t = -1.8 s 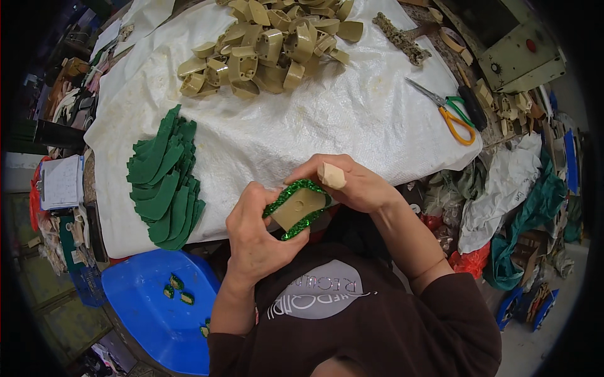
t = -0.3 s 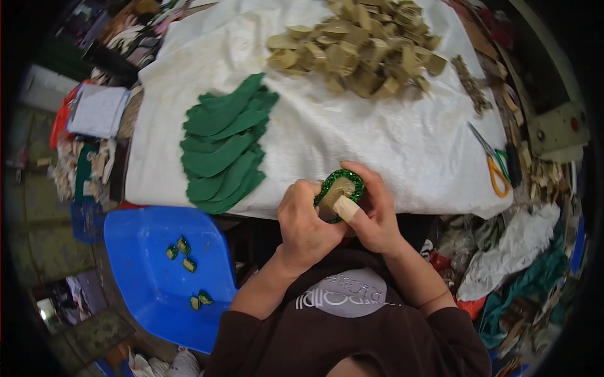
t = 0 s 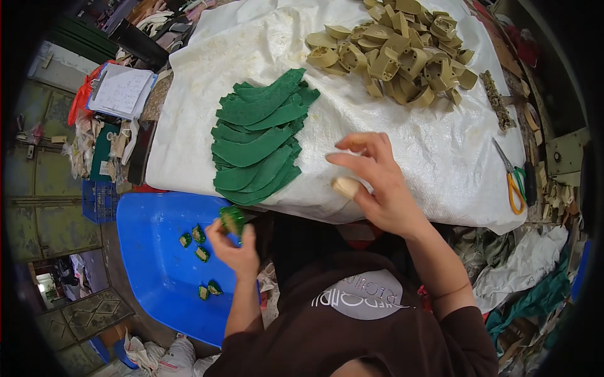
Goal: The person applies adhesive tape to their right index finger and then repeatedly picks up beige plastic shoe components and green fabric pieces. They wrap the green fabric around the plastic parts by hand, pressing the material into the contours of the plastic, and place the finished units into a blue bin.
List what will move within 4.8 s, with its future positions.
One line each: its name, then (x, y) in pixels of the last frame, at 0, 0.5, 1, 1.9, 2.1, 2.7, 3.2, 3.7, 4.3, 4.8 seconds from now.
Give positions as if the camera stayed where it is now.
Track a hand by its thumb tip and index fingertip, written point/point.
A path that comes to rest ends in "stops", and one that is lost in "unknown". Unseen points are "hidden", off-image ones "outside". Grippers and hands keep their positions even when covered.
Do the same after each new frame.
beige heel wrapped in green glitter fabric: (231, 221) (217, 244) (207, 262) stops
curved green fabric strip: (253, 149) (247, 144) (332, 158) (364, 166) (368, 173) (379, 182) (386, 181) (388, 193) (385, 167) (409, 191)
beige plastic shoe heel: hidden hidden hidden (441, 167) (403, 196) (393, 193) (381, 190) (396, 202) (373, 182) (390, 210)
left hand: (247, 226)/(224, 219) (221, 219)/(211, 205) (314, 154)/(340, 141) (340, 168)/(361, 153) (355, 176)/(376, 160) (366, 197)/(373, 171) (365, 196)/(368, 182) (384, 197)/(381, 189) (363, 198)/(367, 195) (377, 218)/(388, 216)
right hand: (337, 187)/(327, 159) (299, 147)/(282, 138) (424, 142)/(437, 122) (441, 179)/(449, 154) (412, 195)/(423, 182) (399, 192)/(410, 177) (392, 215)/(389, 193) (404, 208)/(393, 192) (390, 218)/(391, 194) (425, 189)/(407, 185)

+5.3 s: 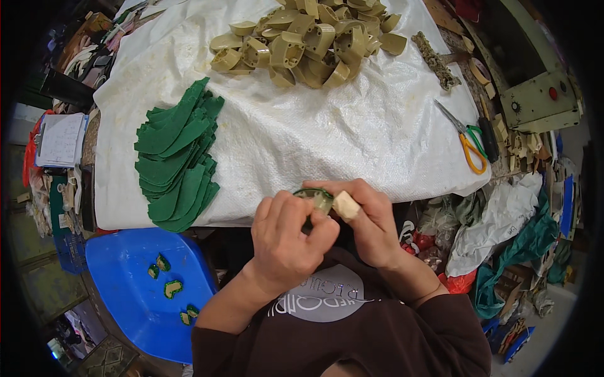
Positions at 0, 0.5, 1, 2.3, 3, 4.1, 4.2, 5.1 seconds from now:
curved green fabric strip: (310, 191) (322, 199) (326, 196) (304, 185) (303, 186) (316, 194) (318, 197) (324, 168)
beige plastic shoe heel: (316, 202) (320, 212) (313, 201) (313, 203) (312, 205) (323, 209) (325, 214) (321, 192)
left hand: (318, 215)/(316, 224) (315, 220)/(309, 226) (313, 206)/(300, 198) (301, 208)/(294, 161) (289, 195)/(284, 156) (311, 220)/(314, 182) (310, 224)/(316, 184) (329, 200)/(302, 185)
right hand: (342, 202)/(319, 185) (328, 220)/(314, 184) (328, 211)/(317, 191) (318, 220)/(318, 181) (319, 205)/(299, 173) (334, 184)/(324, 188) (335, 192)/(329, 195) (356, 163)/(315, 160)

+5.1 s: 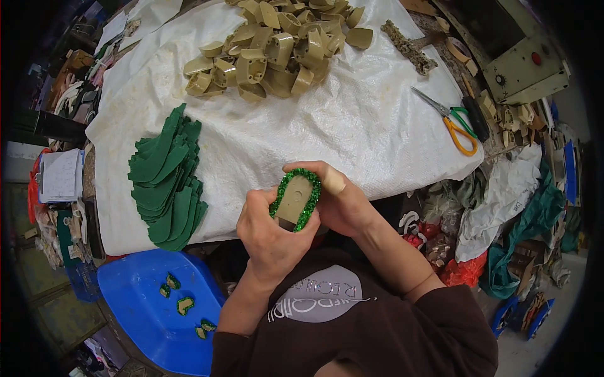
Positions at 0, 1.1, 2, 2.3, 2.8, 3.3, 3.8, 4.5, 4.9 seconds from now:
curved green fabric strip: (300, 175) (179, 266) (186, 280) stops
beige plastic shoe heel: (295, 200) (180, 273) (185, 284) stops
curved green fabric strip: hidden (164, 168) (183, 147) (231, 184) (236, 183) (243, 177) (262, 188) (258, 209) (261, 199)
beige plastic shoe heel: hidden hidden hidden hidden (310, 104) (318, 144) (311, 211) (289, 210) (283, 198)
left hand: (310, 205)/(279, 195) (189, 272)/(176, 274) (188, 203)/(166, 177) (220, 185)/(235, 159) (219, 184)/(244, 161) (226, 182)/(245, 157) (243, 195)/(265, 169) (255, 217)/(273, 182) (247, 212)/(252, 194)
right hand: (326, 167)/(289, 169) (212, 152)/(188, 141) (242, 139)/(223, 133) (315, 122)/(299, 108) (326, 111)/(325, 103) (337, 156)/(327, 144) (323, 206)/(318, 187) (299, 204)/(291, 196) (305, 204)/(288, 192)

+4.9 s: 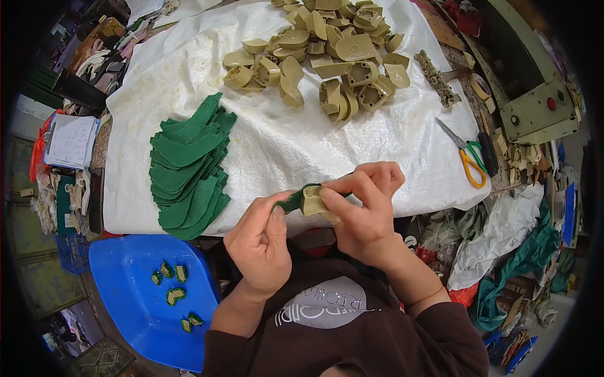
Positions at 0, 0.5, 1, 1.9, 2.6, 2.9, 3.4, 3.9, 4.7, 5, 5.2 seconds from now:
curved green fabric strip: (295, 199) (311, 188) (308, 221) (343, 200) (326, 204) (326, 205) (335, 197) (340, 208) (319, 209) (310, 218) (306, 198)
beige plastic shoe heel: (315, 202) (317, 194) (327, 225) (327, 224) (319, 215) (324, 221) (323, 207) (325, 204) (329, 225) (325, 234) (309, 216)
left hand: (279, 209)/(286, 193) (312, 213)/(310, 197) (322, 217)/(312, 212) (318, 233)/(321, 232) (315, 222)/(312, 224) (315, 227)/(315, 230) (325, 214)/(313, 205) (324, 218)/(319, 217) (295, 226)/(313, 170) (312, 230)/(308, 172) (287, 204)/(287, 166)
right hand: (333, 211)/(324, 197) (333, 208)/(326, 197) (339, 226)/(320, 213) (366, 196)/(349, 189) (338, 215)/(322, 189) (335, 225)/(318, 187) (328, 212)/(329, 197) (355, 209)/(337, 173) (331, 204)/(313, 198) (317, 219)/(306, 213) (324, 217)/(302, 186)

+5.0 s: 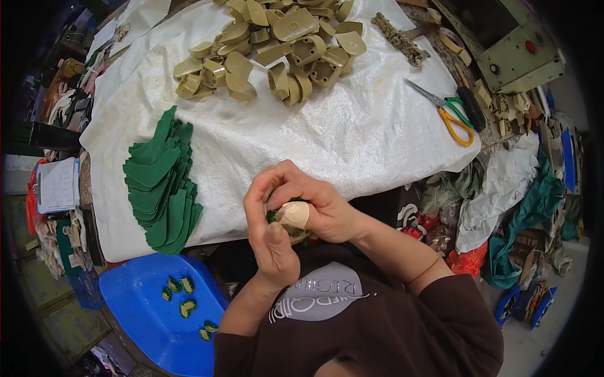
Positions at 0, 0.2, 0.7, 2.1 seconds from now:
curved green fabric strip: (274, 215) (268, 194) (253, 180) (284, 182)
beige plastic shoe heel: (293, 229) (275, 212) (266, 199) (291, 204)
left hand: (271, 229)/(265, 168) (249, 205)/(245, 165) (207, 213)/(236, 160) (303, 206)/(276, 198)
right hand: (282, 215)/(270, 211) (289, 211)/(262, 183) (287, 189)/(263, 167) (299, 180)/(283, 175)

